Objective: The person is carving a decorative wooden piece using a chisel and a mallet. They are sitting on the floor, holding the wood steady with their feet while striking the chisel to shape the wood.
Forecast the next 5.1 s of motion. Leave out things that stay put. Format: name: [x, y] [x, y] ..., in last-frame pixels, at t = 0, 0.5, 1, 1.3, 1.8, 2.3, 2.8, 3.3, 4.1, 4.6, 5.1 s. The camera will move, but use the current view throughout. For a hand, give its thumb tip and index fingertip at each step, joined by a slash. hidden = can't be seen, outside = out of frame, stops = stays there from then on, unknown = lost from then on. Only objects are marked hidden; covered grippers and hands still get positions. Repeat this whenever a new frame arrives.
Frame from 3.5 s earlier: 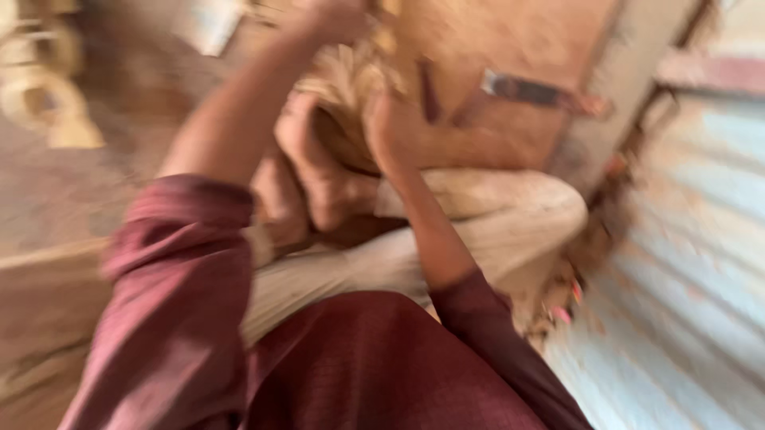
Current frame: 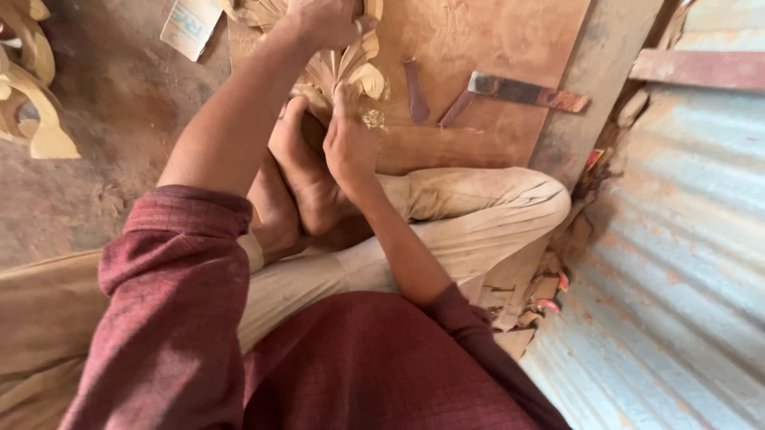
small carved wooden leaf ornament: [337, 60] [334, 41] [342, 44] [326, 33] [340, 36] [351, 44] [346, 42] [343, 48] [348, 49] stops
small folded sandpaper piece: [338, 87] [363, 105] [378, 88] [410, 81] [406, 94] [387, 49] [381, 35] [375, 22] stops
left hand: [378, 23]/[357, 14] outside outside [399, 55]/[399, 50] [396, 92]/[386, 91] [343, 70]/outside [351, 78]/outside [344, 60]/outside [353, 73]/outside [359, 72]/outside [357, 68]/outside
right hand: [338, 99]/[348, 64] [366, 117]/[367, 96] [382, 101]/[380, 85] [405, 90]/[414, 63] [405, 107]/[398, 86] [383, 65]/[390, 45] [380, 67]/[378, 31] [381, 55]/[380, 28] [377, 68]/[378, 36] [381, 60]/[382, 25] [382, 43]/[382, 11]

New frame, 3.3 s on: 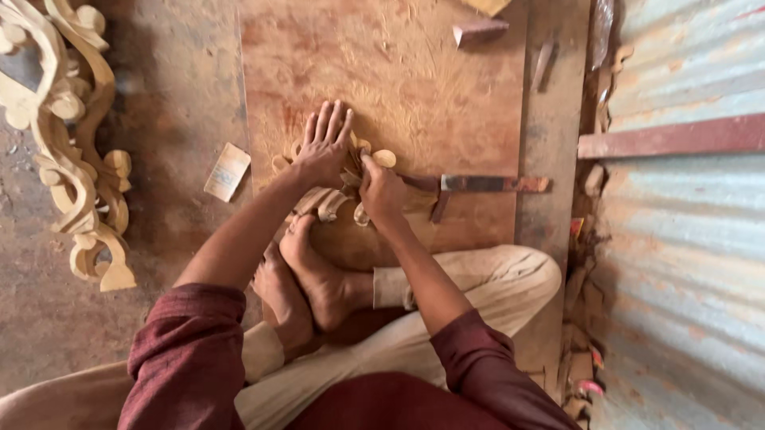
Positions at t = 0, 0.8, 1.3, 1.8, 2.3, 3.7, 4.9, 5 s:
left hand: [343, 183]/[346, 108] [351, 192]/[348, 114] [355, 190]/[356, 111] [354, 187]/[356, 111] [351, 194]/[357, 117] [348, 198]/[358, 122] [345, 206]/[351, 123] [345, 193]/[357, 119]

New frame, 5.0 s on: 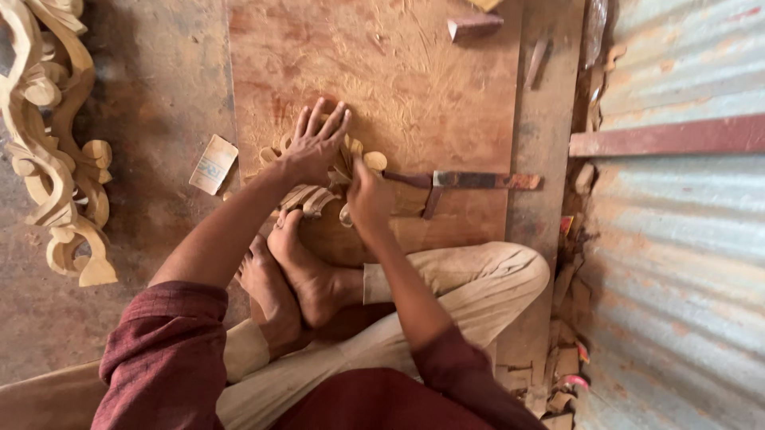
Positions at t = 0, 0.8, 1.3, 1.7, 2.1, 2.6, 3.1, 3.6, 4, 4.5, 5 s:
small carved wooden leaf ornament: [335, 171] [332, 171] [332, 175] [332, 174] [327, 174] [319, 178] [323, 176] [329, 177] stops
small folded sandpaper piece: hidden [355, 143] [358, 183] hidden hidden hidden hidden [349, 143] [352, 149] [359, 186] [355, 148]
left hand: [335, 185]/[348, 110] [329, 189]/[347, 115] [333, 189]/[348, 113] [329, 186]/[345, 113] [330, 192]/[340, 114] [325, 196]/[337, 114] [319, 180]/[342, 114] [329, 196]/[346, 116] [333, 203]/[343, 115] stops
right hand: [359, 171]/[358, 154] [359, 170]/[358, 155] [355, 175]/[353, 150] [356, 173]/[355, 156] [351, 178]/[352, 154] [346, 173]/[346, 155] [349, 164]/[349, 137] [353, 171]/[354, 151] [358, 183]/[357, 163] [356, 180]/[356, 163] [359, 174]/[357, 156]

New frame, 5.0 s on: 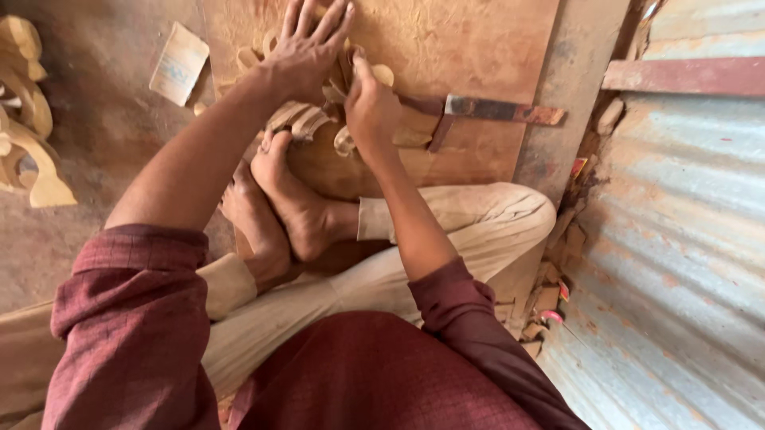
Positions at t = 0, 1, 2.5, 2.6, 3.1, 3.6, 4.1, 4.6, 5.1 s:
small folded sandpaper piece: [356, 54] [352, 71] [360, 78] [360, 83] [353, 59] [353, 67] [354, 67] [355, 67] [355, 51]
left hand: [331, 117]/[348, 10] [327, 113]/[349, 6] [319, 100]/outside [305, 126]/[316, 7] [314, 123]/[322, 13] [315, 116]/[321, 6] [317, 123]/[323, 21] [316, 123]/[320, 7] [320, 118]/[325, 8]
right hand: [359, 88]/[359, 65] [355, 94]/[357, 62] [364, 95]/[364, 75] [359, 96]/[359, 74] [359, 88]/[358, 60] [359, 74]/[358, 55] [360, 84]/[357, 55] [354, 81]/[359, 59] [362, 73]/[360, 50]

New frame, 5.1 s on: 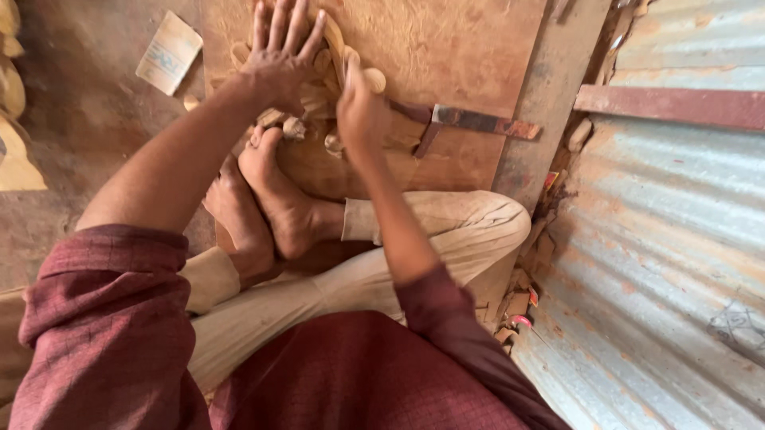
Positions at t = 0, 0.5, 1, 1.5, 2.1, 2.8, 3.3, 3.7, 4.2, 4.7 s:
small folded sandpaper piece: [350, 57] [348, 61] hidden hidden [349, 48] [352, 62] [352, 60] [354, 73] stops
left hand: [311, 120]/[322, 15] [306, 114]/[320, 16] [324, 100]/[324, 13] [326, 81]/[341, 30] [325, 98]/[325, 2] [328, 102]/[324, 8] [309, 103]/[319, 5] [312, 106]/[318, 8] [316, 113]/[321, 12] [328, 100]/[321, 10]

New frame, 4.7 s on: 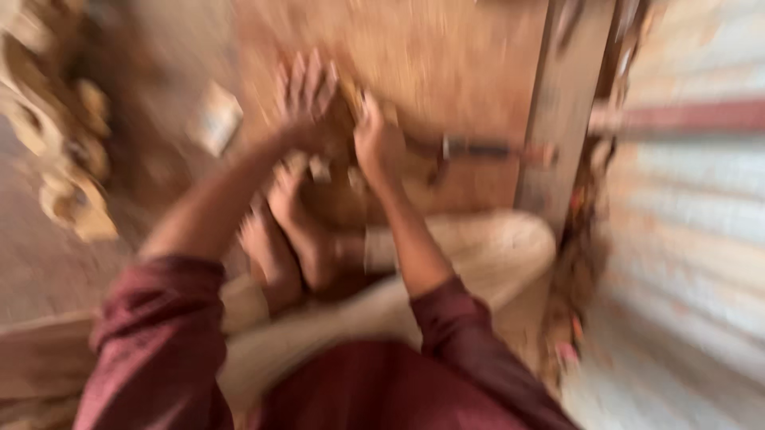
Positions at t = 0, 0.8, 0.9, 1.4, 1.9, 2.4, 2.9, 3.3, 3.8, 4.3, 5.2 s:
small folded sandpaper piece: [365, 118] [363, 119] [362, 116] [360, 104] [367, 140] [359, 107] [365, 141] [364, 131] [360, 96] [365, 134] [362, 106]
left hand: [347, 141]/[336, 66] [329, 167]/[333, 88] [320, 160]/[335, 113] [318, 159]/[331, 74] [329, 155]/[333, 72] [329, 153]/[330, 78] [336, 148]/[333, 69] [324, 155]/[331, 74] [326, 158]/[335, 86] [334, 154]/[334, 73] [322, 163]/[337, 99]

